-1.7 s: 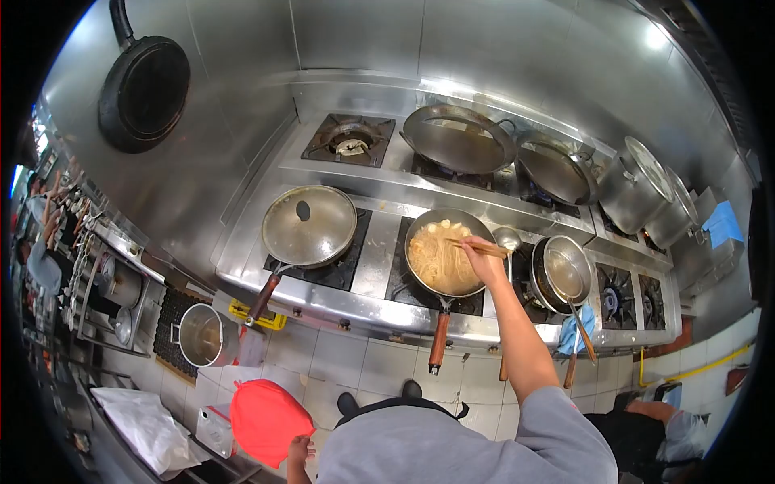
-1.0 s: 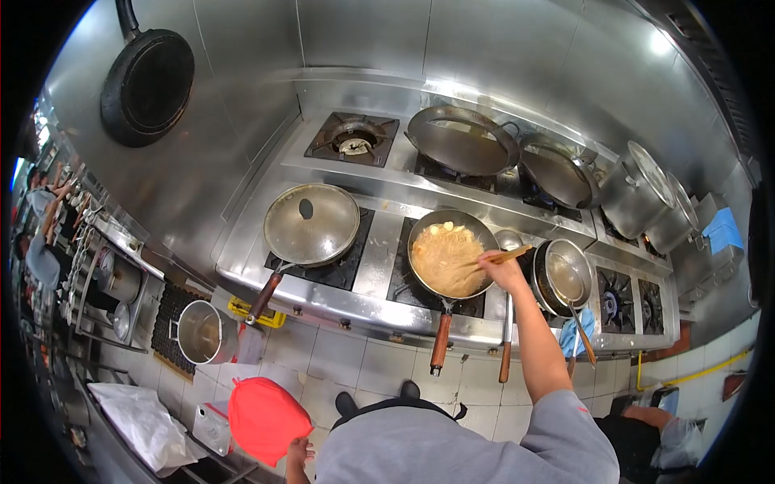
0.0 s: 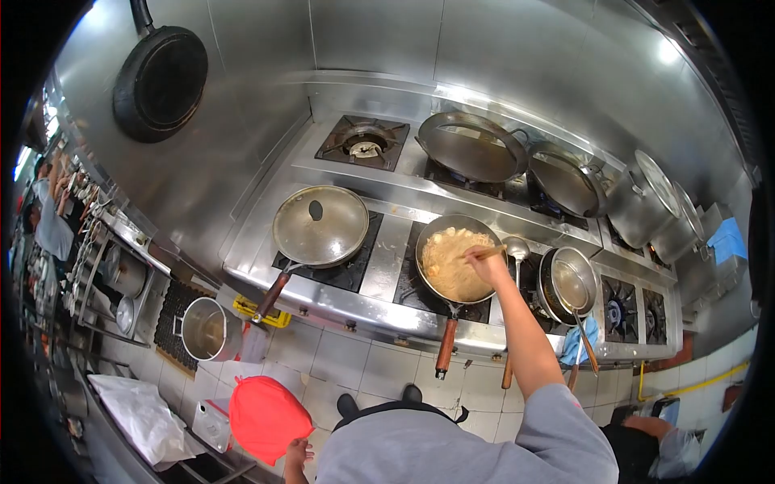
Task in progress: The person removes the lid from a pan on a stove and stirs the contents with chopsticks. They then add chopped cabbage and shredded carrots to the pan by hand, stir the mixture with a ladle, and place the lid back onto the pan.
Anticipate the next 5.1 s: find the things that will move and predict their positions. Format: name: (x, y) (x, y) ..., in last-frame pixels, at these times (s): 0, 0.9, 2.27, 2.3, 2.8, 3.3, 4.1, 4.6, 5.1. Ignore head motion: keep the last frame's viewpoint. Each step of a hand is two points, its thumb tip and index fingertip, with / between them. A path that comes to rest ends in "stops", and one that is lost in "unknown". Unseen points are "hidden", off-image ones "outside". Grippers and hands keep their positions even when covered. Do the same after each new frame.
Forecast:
long wooden chopsticks: (482, 254) (476, 256) (485, 243) (485, 242) (498, 266) (527, 260) (512, 281) (508, 315) (496, 458)
left hand: (304, 437)/(306, 437) (306, 435)/(307, 435) (306, 434)/(307, 434) (306, 434)/(307, 435) (308, 433)/(310, 434) (309, 425)/(310, 424) (328, 421)/(328, 420) (330, 388)/(330, 390) (327, 370)/(325, 372)
right hand: (468, 256)/(469, 253) (461, 261)/(459, 260) (473, 241)/(473, 240) (474, 240)/(474, 240) (482, 263)/(481, 261) (504, 258)/(503, 256) (499, 281)/(497, 280) (504, 305)/(505, 297) (499, 450)/(499, 448)

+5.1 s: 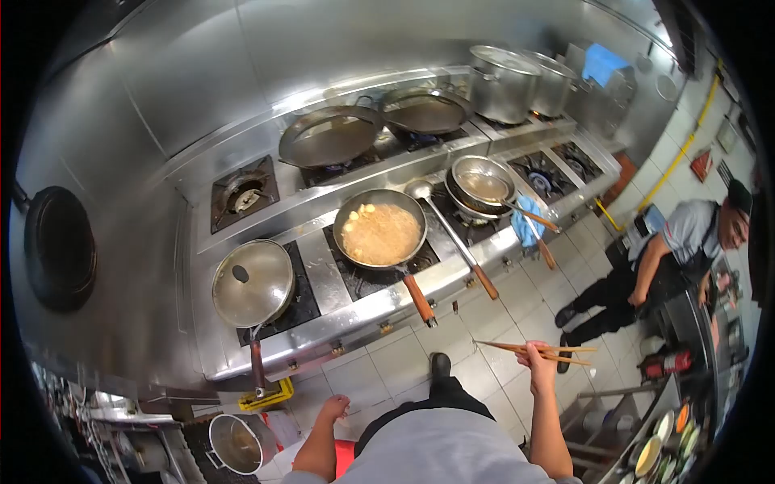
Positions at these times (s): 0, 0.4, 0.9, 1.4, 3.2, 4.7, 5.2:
long wooden chopsticks: (535, 351) (613, 424) hidden hidden hidden hidden hidden
left hand: (349, 396)/(349, 399) (393, 403)/(392, 402) (464, 389)/(463, 383) (551, 405)/(548, 403) unknown
right hand: (531, 342)/(530, 341) (615, 419)/(615, 412) unknown

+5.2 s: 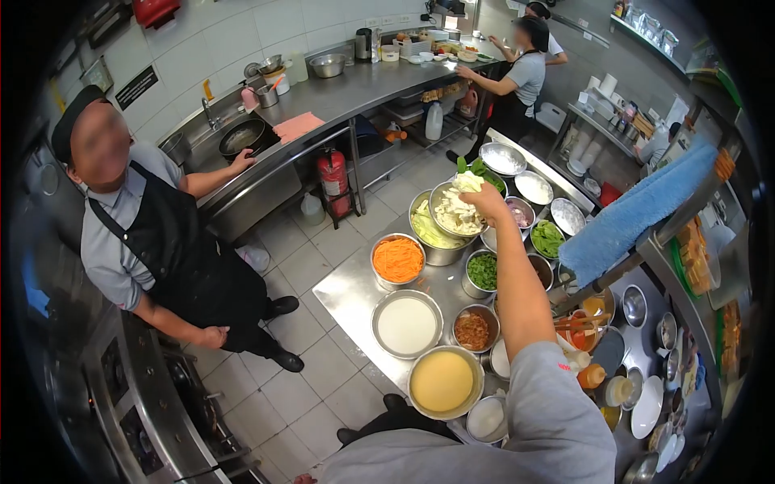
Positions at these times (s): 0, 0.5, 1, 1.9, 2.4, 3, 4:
handful of chopped cabbage: (469, 184) (481, 177) (342, 309) hidden hidden hidden hidden
left hand: (304, 473)/(306, 474) (307, 475)/(308, 476) outside outside outside outside outside
right hand: (462, 192)/(462, 181) (480, 176)/(481, 169) (333, 325)/(326, 305) unknown

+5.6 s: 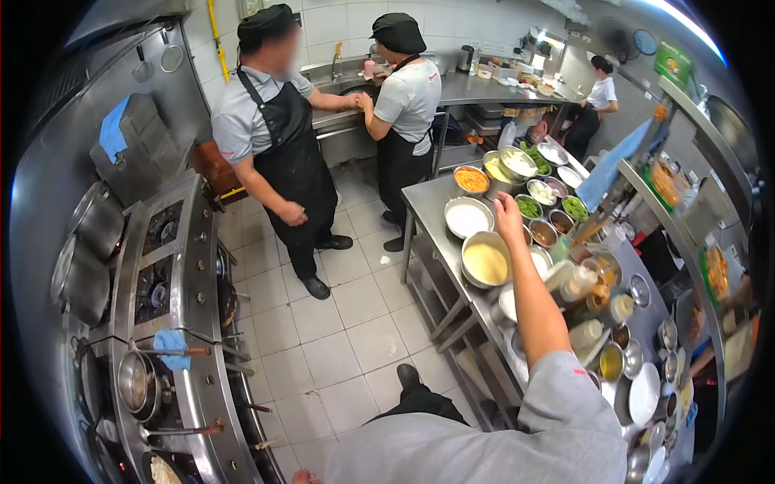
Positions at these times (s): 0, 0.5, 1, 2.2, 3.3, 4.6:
handful of shredded carrots: (471, 179) (463, 172) (464, 175) (487, 157) outside outside
left hand: (306, 466)/(310, 469) (322, 455)/(325, 458) (325, 436)/(327, 441) (330, 399)/(336, 402) outside outside
right hand: (496, 198)/(499, 191) (460, 176)/(464, 164) (468, 174)/(469, 165) (491, 149)/(489, 148) outside (145, 473)/(138, 469)

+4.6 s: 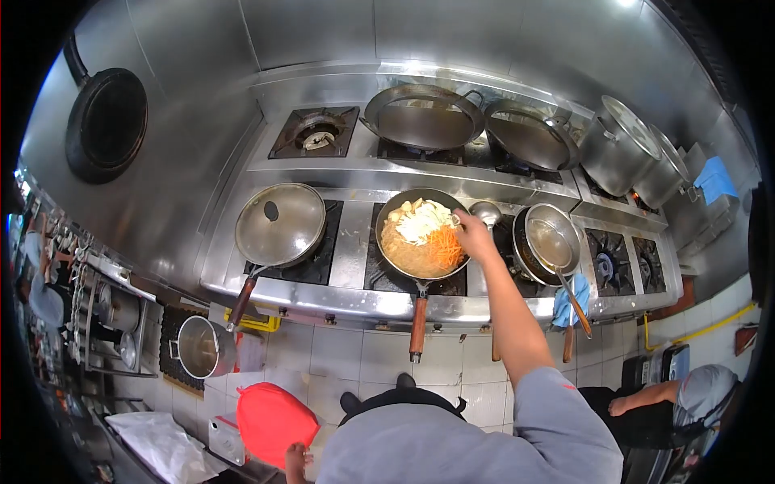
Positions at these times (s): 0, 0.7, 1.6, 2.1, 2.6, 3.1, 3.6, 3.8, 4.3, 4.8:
steel ladle with wooden handle: (488, 237) (499, 284) (462, 307) (466, 312) (491, 297) (484, 306) (473, 310) (465, 290) (462, 274) (465, 311)
left hand: (301, 441)/(302, 439) (307, 399)/(307, 398) (288, 411)/(290, 412) (296, 407)/(297, 406) (299, 411)/(301, 413) (296, 405)/(298, 404) (295, 417)/(297, 418) (296, 419)/(298, 419) (295, 415)/(297, 416) (294, 413)/(296, 413)
right hand: (460, 229)/(464, 216) (484, 348)/(497, 332) (461, 366)/(469, 333) (473, 361)/(474, 335) (488, 355)/(498, 323) (478, 367)/(488, 336) (470, 364)/(476, 336) (464, 348)/(471, 320) (452, 329)/(465, 302) (463, 368)/(472, 339)

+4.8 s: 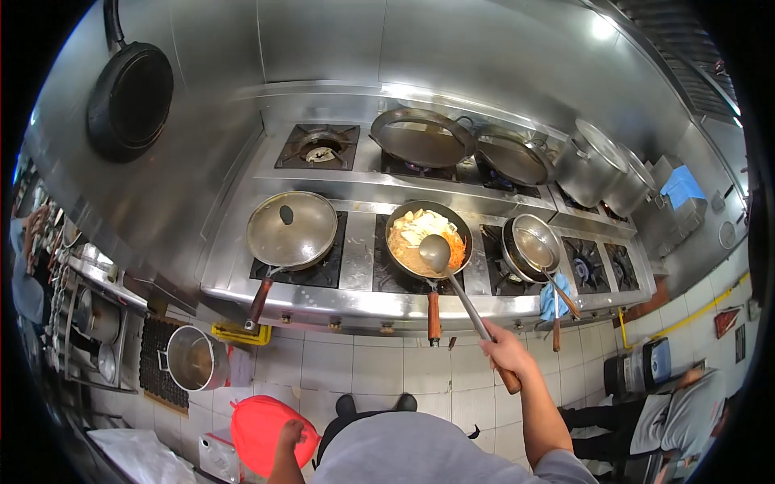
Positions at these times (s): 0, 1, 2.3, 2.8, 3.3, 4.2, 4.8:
steel ladle with wooden handle: (467, 305) (467, 270) (465, 279) (464, 280) (470, 295) (472, 275) (478, 302)
right hand: (484, 341)/(486, 319) (475, 306)/(483, 281) (478, 313)/(477, 297) (478, 323)/(483, 300) (487, 332)/(486, 313) (477, 314)/(485, 288) (493, 336)/(495, 316)

